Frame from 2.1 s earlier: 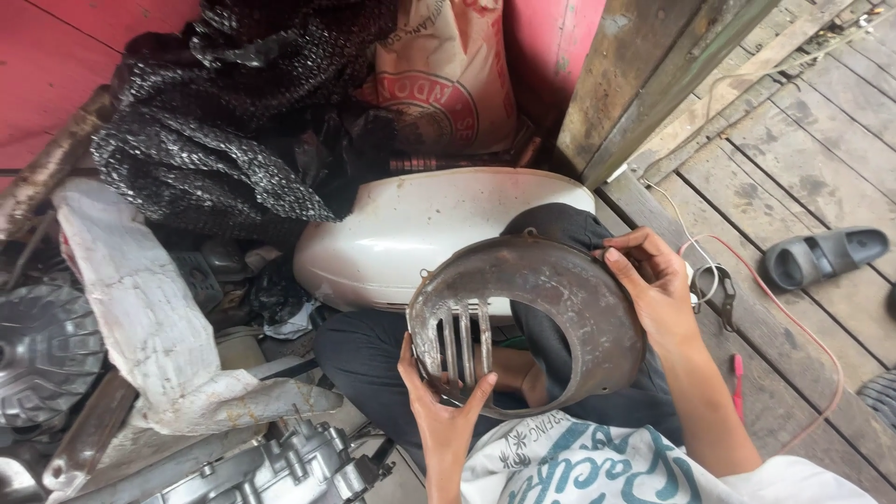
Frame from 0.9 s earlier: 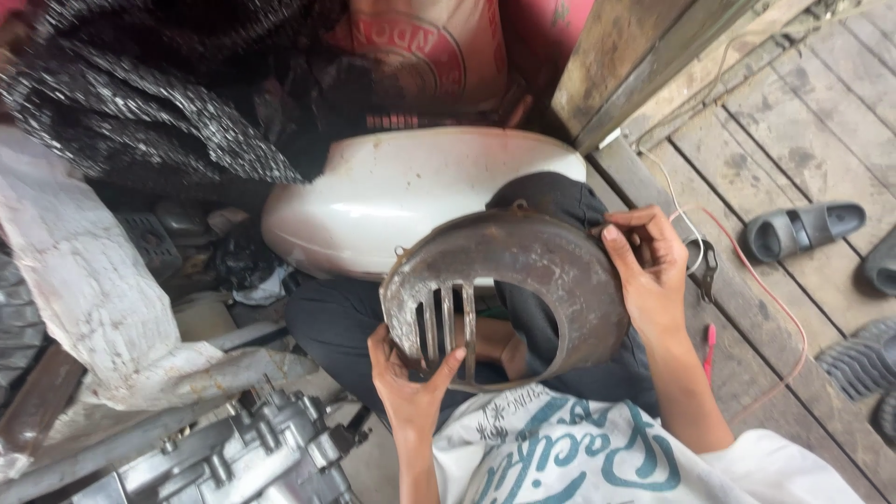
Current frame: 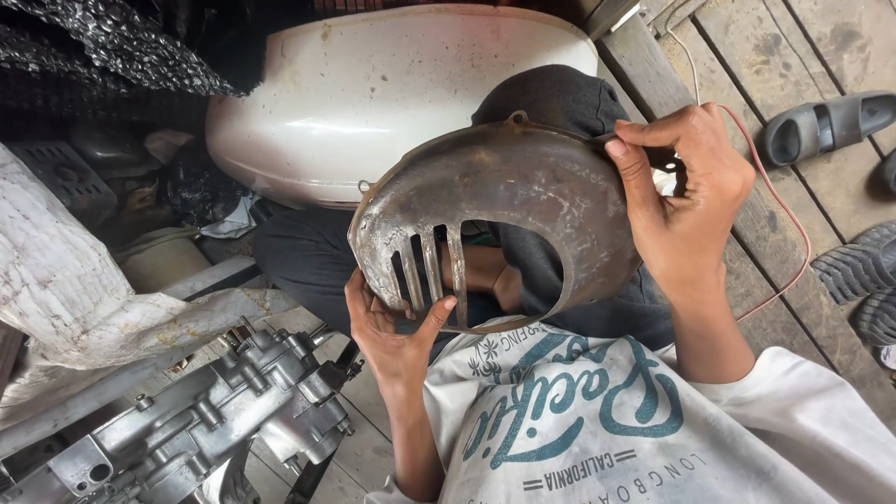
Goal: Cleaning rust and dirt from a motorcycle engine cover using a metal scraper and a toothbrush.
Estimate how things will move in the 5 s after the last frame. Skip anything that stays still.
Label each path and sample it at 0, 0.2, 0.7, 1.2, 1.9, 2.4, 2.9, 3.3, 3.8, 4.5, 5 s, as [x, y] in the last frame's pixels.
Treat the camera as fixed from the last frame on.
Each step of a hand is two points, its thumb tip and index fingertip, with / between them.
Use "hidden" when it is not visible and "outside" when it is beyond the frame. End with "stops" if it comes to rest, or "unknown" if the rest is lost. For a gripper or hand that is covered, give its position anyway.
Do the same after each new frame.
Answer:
left hand: [457, 304]/[373, 260] [456, 303]/[374, 258] [455, 302]/[373, 264] [453, 299]/[374, 263] [453, 298]/[373, 262] [453, 301]/[372, 260] [456, 303]/[370, 265] [456, 299]/[374, 260] [456, 302]/[376, 265] [454, 302]/[373, 264] [457, 298]/[356, 248]
right hand: [610, 141]/[621, 137] [606, 134]/[620, 141] [604, 133]/[618, 155] [598, 134]/[613, 151] [602, 128]/[617, 155] [593, 139]/[614, 167] [595, 137]/[614, 154] [599, 124]/[621, 162] [589, 144]/[610, 143] [611, 155]/[626, 142] [611, 153]/[621, 159]

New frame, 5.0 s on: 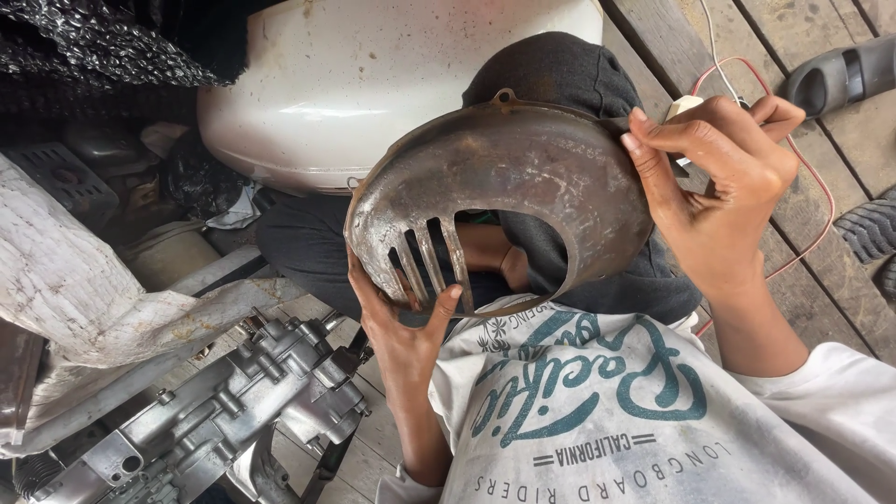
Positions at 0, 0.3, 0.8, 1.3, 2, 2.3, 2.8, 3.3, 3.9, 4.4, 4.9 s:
small dark flat scraper: [620, 127] [616, 130] [619, 129] [609, 122] [617, 127] [613, 128] [610, 119] [601, 122] [642, 142] [634, 143] [634, 141]
left hand: [462, 288]/[357, 240] [486, 287]/[345, 240] [478, 287]/[351, 237] stops
right hand: [619, 129]/[630, 136] [619, 130]/[629, 145] [626, 128]/[638, 146] [615, 134]/[631, 139] [619, 132]/[633, 135] [624, 121]/[630, 146] [616, 120]/[634, 139] [620, 135]/[621, 112] [637, 153]/[654, 142] [637, 143]/[643, 152] [638, 138]/[652, 156]

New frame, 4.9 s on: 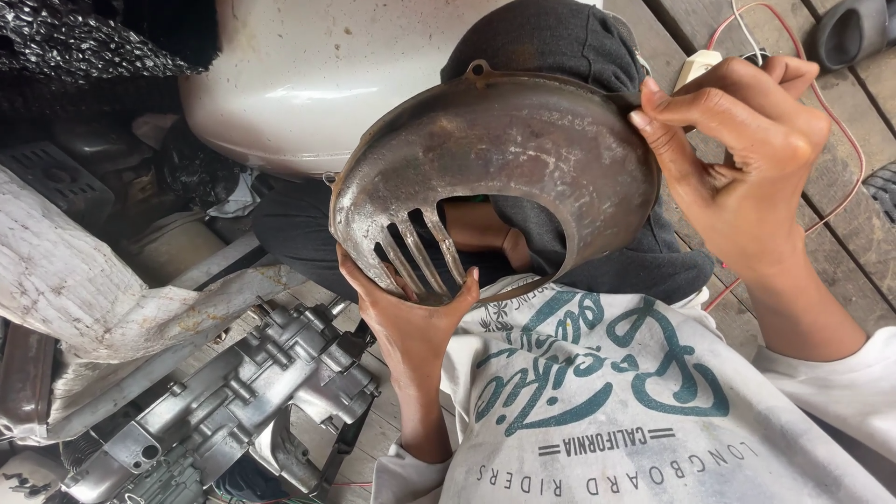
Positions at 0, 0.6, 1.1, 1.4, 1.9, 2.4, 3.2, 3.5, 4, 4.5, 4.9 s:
small dark flat scraper: [629, 104] [618, 98] [621, 90] [622, 97] [629, 100] [620, 103] [638, 120] [636, 111] [633, 111] [642, 114] hidden
left hand: [471, 272]/[343, 237] [469, 271]/[343, 237] [471, 270]/[344, 237] [471, 270]/[347, 239] [474, 271]/[347, 237] [472, 270]/[352, 236] [471, 266]/[359, 234] [471, 264]/[353, 234] [473, 264]/[349, 230] [474, 261]/[358, 229] [472, 264]/[365, 230]
right hand: [633, 101]/[649, 119] [618, 98]/[644, 110] [626, 89]/[647, 97] [619, 103]/[646, 105] [625, 97]/[653, 120] [618, 105]/[638, 114] [635, 129]/[651, 117] [629, 114]/[644, 110] [634, 114]/[650, 117] [646, 125]/[660, 98] [722, 124]/[731, 115]

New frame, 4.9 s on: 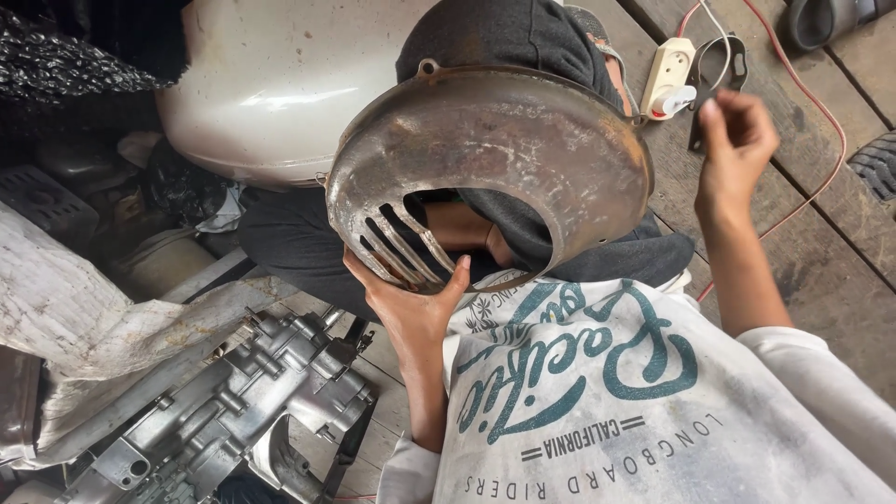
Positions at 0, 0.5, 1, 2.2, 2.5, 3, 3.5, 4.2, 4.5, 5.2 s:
rusty slotted metal engine cover: [489, 174] [494, 181] [497, 171] [502, 314] [562, 352] [559, 339] [527, 286] [508, 294] [501, 273] [438, 363]
pink toothbrush: [697, 243] [697, 243] [735, 187] [617, 285] outside [647, 375] [771, 300] [689, 213] [711, 209] [872, 174]
left hand: [464, 258]/[355, 230] [472, 262]/[350, 238] [470, 264]/[367, 236] [495, 331]/[354, 342] [465, 375]/[388, 380] [494, 368]/[388, 370] [488, 333]/[340, 353] [474, 338]/[333, 363] [485, 323]/[332, 358] [296, 481]/[237, 376]
right hand: [705, 106]/[714, 96] [670, 182]/[690, 177] [713, 201]/[724, 201] [605, 305]/[605, 299] [842, 158]/[812, 118] [733, 288]/[723, 287] [813, 197]/[867, 151] [646, 211]/[715, 201] [702, 143]/[758, 166] [699, 237]/[675, 255]

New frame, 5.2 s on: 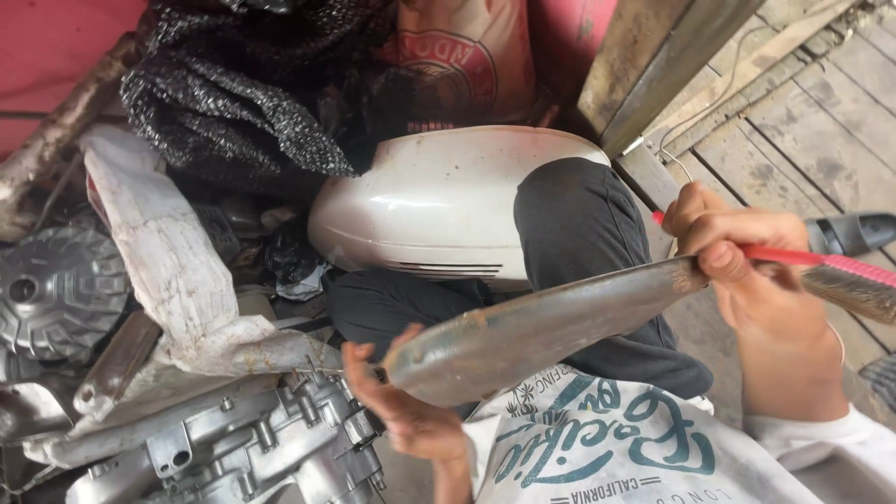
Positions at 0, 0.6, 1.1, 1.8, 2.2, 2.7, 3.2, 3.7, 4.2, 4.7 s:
rusty slotted metal engine cover: [543, 333] [472, 337] [484, 324] [485, 313] [490, 313] [466, 318] [441, 313] [464, 357] [478, 331] [513, 379]
pink toothbrush: [777, 255] [601, 193] [555, 266] [540, 214] [562, 159] [518, 152] [477, 187] [488, 281] [665, 71] [698, 219]
left hand: [396, 427]/[355, 351] [442, 417]/[436, 414] [458, 435]/[450, 418] [446, 428]/[445, 417] [416, 445]/[431, 426] [396, 451]/[417, 428] [374, 469]/[399, 443] [381, 473]/[407, 444] [348, 480]/[381, 453] [341, 479]/[370, 468]
right hand: [704, 248]/[691, 279] [566, 246]/[529, 148] [536, 230]/[534, 176] [524, 167]/[536, 101] [554, 110]/[597, 39] [521, 113]/[544, 45] [466, 141]/[474, 85] [483, 221]/[516, 192] [653, 45]/[646, 51] [666, 162]/[684, 107]

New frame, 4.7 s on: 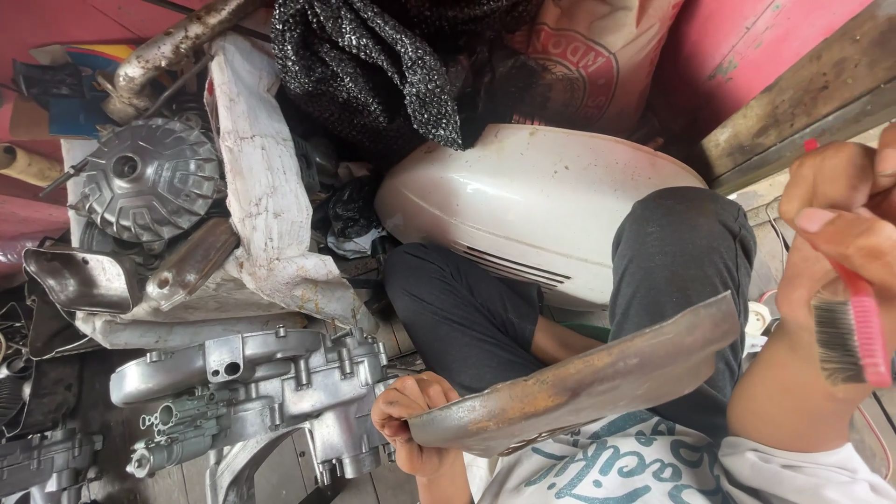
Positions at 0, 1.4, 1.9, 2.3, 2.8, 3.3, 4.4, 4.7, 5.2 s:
rusty slotted metal engine cover: [588, 385] [561, 241] [587, 272] [505, 253] [515, 252] [558, 224] [590, 239] [569, 238] [572, 235]
pink toothbrush: [851, 280] [820, 275] [761, 180] [704, 254] [616, 366] [650, 249] [684, 164] [675, 127] [608, 320]
left hand: [398, 426]/[421, 426] [348, 390]/[404, 337] [461, 409]/[508, 353] [457, 379]/[437, 339] [406, 343]/[488, 268] [444, 339]/[502, 291] [465, 324]/[529, 282] [447, 331]/[528, 272] [482, 345]/[493, 299]
right hand: [830, 220]/[877, 171] [776, 227]/[755, 234] [743, 160]/[715, 151] unknown

